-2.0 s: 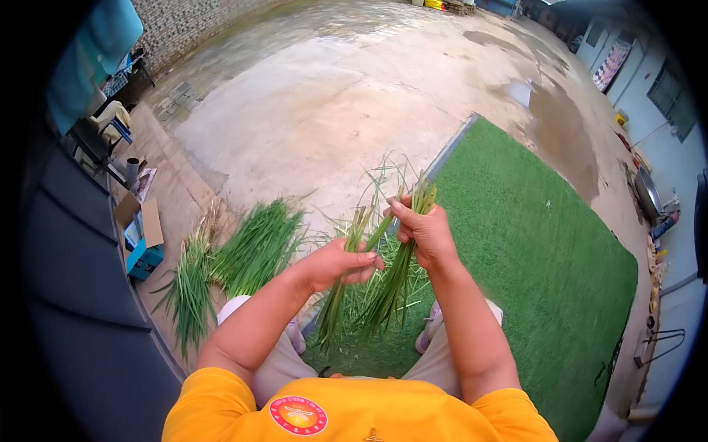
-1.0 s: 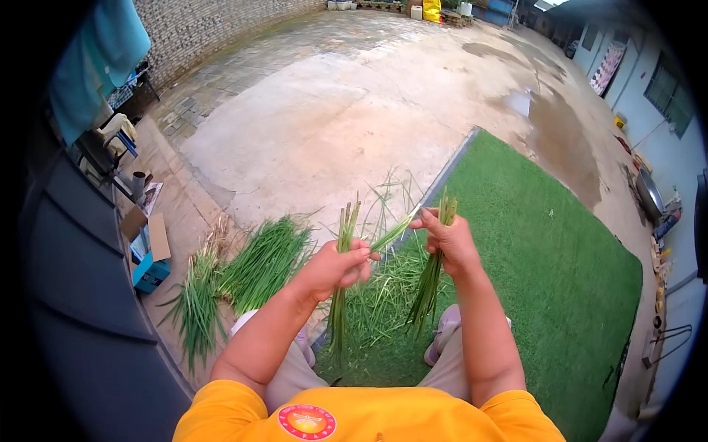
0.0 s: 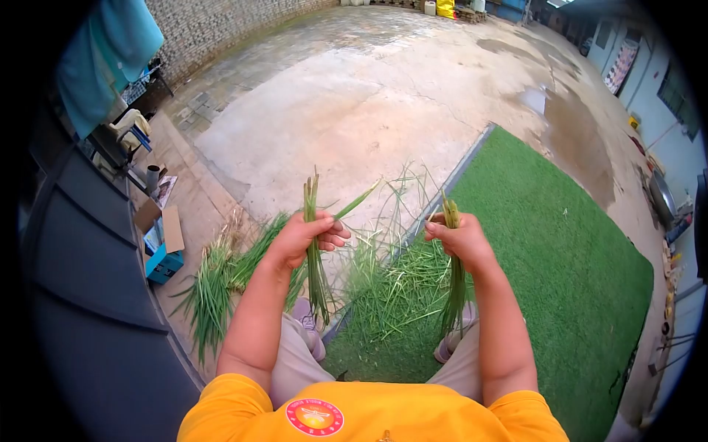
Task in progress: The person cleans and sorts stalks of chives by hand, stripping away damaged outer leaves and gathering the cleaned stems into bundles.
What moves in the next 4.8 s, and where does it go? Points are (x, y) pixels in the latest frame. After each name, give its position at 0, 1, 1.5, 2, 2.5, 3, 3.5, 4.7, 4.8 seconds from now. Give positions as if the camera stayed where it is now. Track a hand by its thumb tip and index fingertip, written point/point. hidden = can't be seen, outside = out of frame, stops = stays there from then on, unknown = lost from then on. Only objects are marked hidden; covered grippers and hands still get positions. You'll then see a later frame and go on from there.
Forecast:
thin bunch of chives: (313, 243) (344, 265) (361, 270) (363, 273) (330, 259) (318, 244) (323, 241) (375, 249) (382, 255)
thick bunch of cleaned chives: (456, 260) (452, 249) (423, 261) (417, 267) (479, 241) (489, 237) (462, 256) (434, 247) (427, 249)
left hand: (330, 218)/(337, 223) (368, 244)/(374, 254) (383, 248)/(388, 256) (382, 247)/(390, 255) (357, 246)/(363, 248) (335, 216)/(342, 210) (329, 206)/(338, 198) (390, 237)/(397, 238) (400, 244)/(405, 248)
right hand: (428, 225)/(429, 220) (450, 196)/(450, 204) (418, 213)/(420, 214) (418, 209)/(411, 212) (532, 190)/(523, 189) (553, 197)/(544, 194) (477, 195)/(473, 204) (418, 204)/(417, 200) (418, 207)/(418, 210)

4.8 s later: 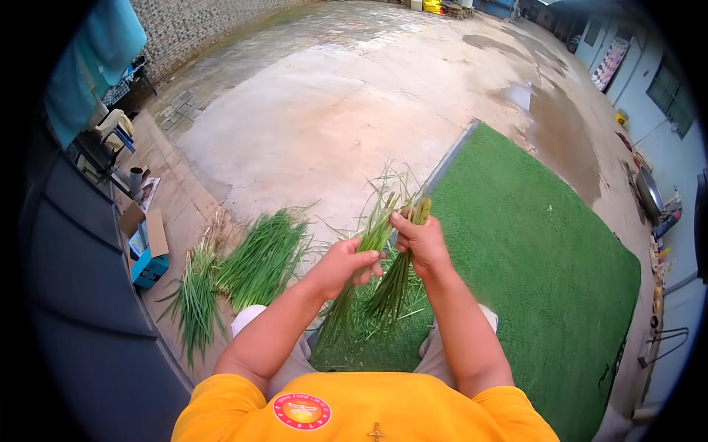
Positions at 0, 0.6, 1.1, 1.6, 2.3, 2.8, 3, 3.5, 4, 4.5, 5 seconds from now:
thin bunch of chives: (360, 263) (341, 257) (353, 260) (287, 228) (339, 243) (360, 248) (356, 253) (359, 258) stops
thick bunch of cleaned chives: (404, 256) (441, 246) (414, 257) (463, 246) (458, 247) (456, 249) (458, 248) (456, 254) (458, 254) (447, 260) (432, 272)
left hand: (377, 252)/(382, 255) (360, 246)/(366, 250) (369, 240)/(376, 246) (294, 196)/(296, 188) (366, 243)/(369, 236) (386, 251)/(385, 249) (383, 249)/(382, 248) (386, 257)/(387, 256) (386, 271)/(390, 261) (391, 270)/(392, 258) (389, 265)/(390, 260)
right hand: (394, 215)/(395, 216) (443, 193)/(445, 202) (418, 204)/(413, 208) (503, 193)/(495, 192) (512, 195)/(503, 194) (507, 197)/(499, 195) (505, 198)/(497, 196) (499, 199)/(491, 195) (487, 197)/(480, 200) (462, 206)/(458, 209) (435, 217)/(432, 220)

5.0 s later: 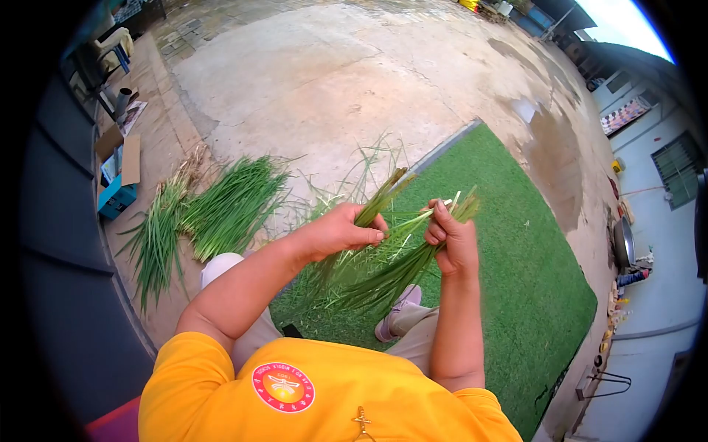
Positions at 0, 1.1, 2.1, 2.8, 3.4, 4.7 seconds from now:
thin bunch of chives: (356, 229) (358, 224) (346, 224) (305, 207) (355, 239) (336, 212)
thick bunch of cleaned chives: (423, 256) (412, 261) (401, 262) (413, 235) (396, 252) (386, 255)
left hand: (383, 239)/(384, 235) (374, 242)/(379, 227) (369, 233)/(367, 232) (326, 190)/(335, 195) (375, 240)/(382, 251) (367, 207)/(362, 213)
right hand: (440, 203)/(434, 204) (427, 205)/(420, 210) (375, 227)/(378, 222) (431, 191)/(418, 188) (388, 207)/(389, 208) (371, 222)/(376, 221)

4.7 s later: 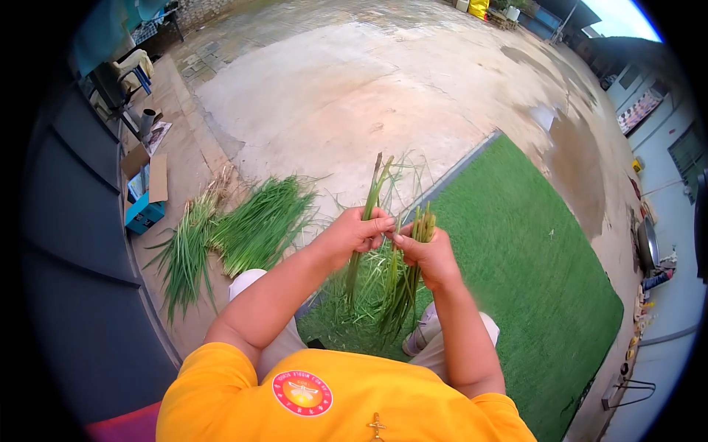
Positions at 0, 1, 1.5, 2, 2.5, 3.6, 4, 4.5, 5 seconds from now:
thin bunch of chives: (363, 229) (367, 227) (361, 202) (371, 224) (355, 212) (329, 220) (319, 214) (377, 254) (376, 252)
thick bunch of cleaned chives: (412, 269) (400, 278) (403, 284) (396, 286) (401, 286) (472, 244) (484, 245) (414, 268) (419, 268)
left hand: (392, 223)/(388, 229) (395, 227)/(390, 232) (372, 197)/(366, 195) (393, 221)/(386, 219) (383, 203)/(382, 207) (347, 230)/(353, 234) (341, 208)/(355, 198) (398, 264)/(404, 264) (396, 234)/(404, 243)
right hand: (396, 237)/(402, 237) (388, 244)/(389, 241) (397, 241)/(390, 241) (391, 242)/(384, 244) (397, 241)/(390, 243) (537, 214)/(531, 207) (537, 210)/(528, 205) (408, 223)/(409, 222) (418, 224)/(420, 225)

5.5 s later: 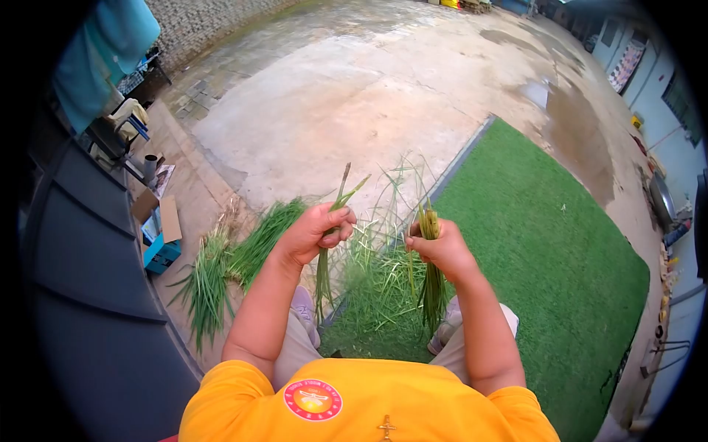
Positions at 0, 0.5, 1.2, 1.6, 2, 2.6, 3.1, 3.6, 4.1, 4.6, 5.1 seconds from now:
thin bunch of chives: (327, 230) (374, 241) (352, 225) (361, 242) (331, 215) (348, 241) (361, 241) (364, 250) (371, 227) (376, 230) (377, 239)
thick bunch of cleaned chives: (433, 265) (408, 266) (428, 260) (429, 258) (443, 247) (450, 252) (427, 259) (427, 259) (438, 259) (423, 260) (433, 255)
left hand: (348, 212)/(352, 221) (393, 242)/(392, 241) (366, 220)/(370, 224) (374, 231)/(380, 237) (331, 192)/(343, 196) (355, 213)/(370, 228) (370, 225)/(378, 244) (373, 238)/(375, 256) (373, 230)/(374, 240) (374, 237)/(367, 237) (375, 243)/(369, 244)
right hand: (408, 242)/(413, 236) (395, 225)/(396, 224) (415, 224)/(417, 225) (413, 219)/(414, 215) (475, 192)/(470, 195) (467, 199)/(460, 202) (406, 231)/(409, 229) (415, 225)/(417, 225) (421, 219)/(425, 214) (403, 233)/(407, 233) (409, 231)/(412, 213)

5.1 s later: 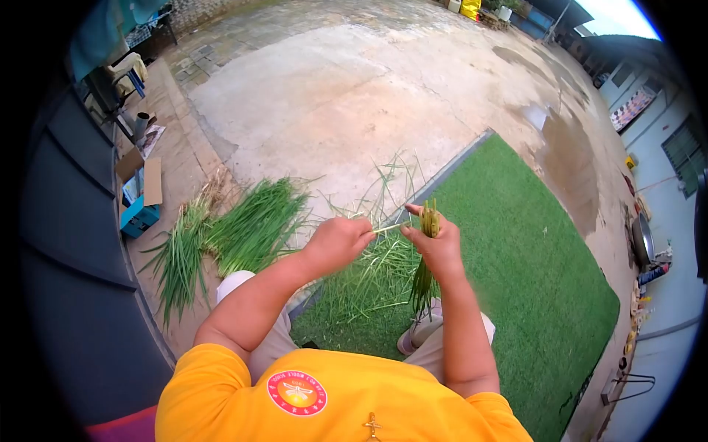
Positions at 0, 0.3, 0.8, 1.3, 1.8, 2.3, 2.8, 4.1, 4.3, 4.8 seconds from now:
thin bunch of chives: (374, 232) (385, 234) (380, 236) (362, 220) (386, 225) (409, 240) (406, 241) hidden hidden hidden
thick bunch of cleaned chives: (427, 256) (409, 257) (419, 244) (429, 253) (409, 253) (420, 261) (426, 264) (416, 268) (407, 270) (414, 263)
left hand: (372, 236)/(365, 236) (384, 236)/(381, 252) (377, 238)/(375, 254) (359, 224)/(362, 239) (368, 228)/(378, 231) (391, 251)/(396, 246) (387, 248)/(389, 251) (321, 218)/(326, 219) (327, 196)/(327, 184) (391, 247)/(393, 258)
right hand: (407, 228)/(412, 211) (403, 223)/(402, 223) (393, 230)/(399, 219) (439, 203)/(436, 210) (423, 201)/(418, 204) (435, 212)/(432, 215) (432, 220)/(430, 217) (400, 247)/(397, 235) (401, 235)/(397, 229) (444, 210)/(433, 214)

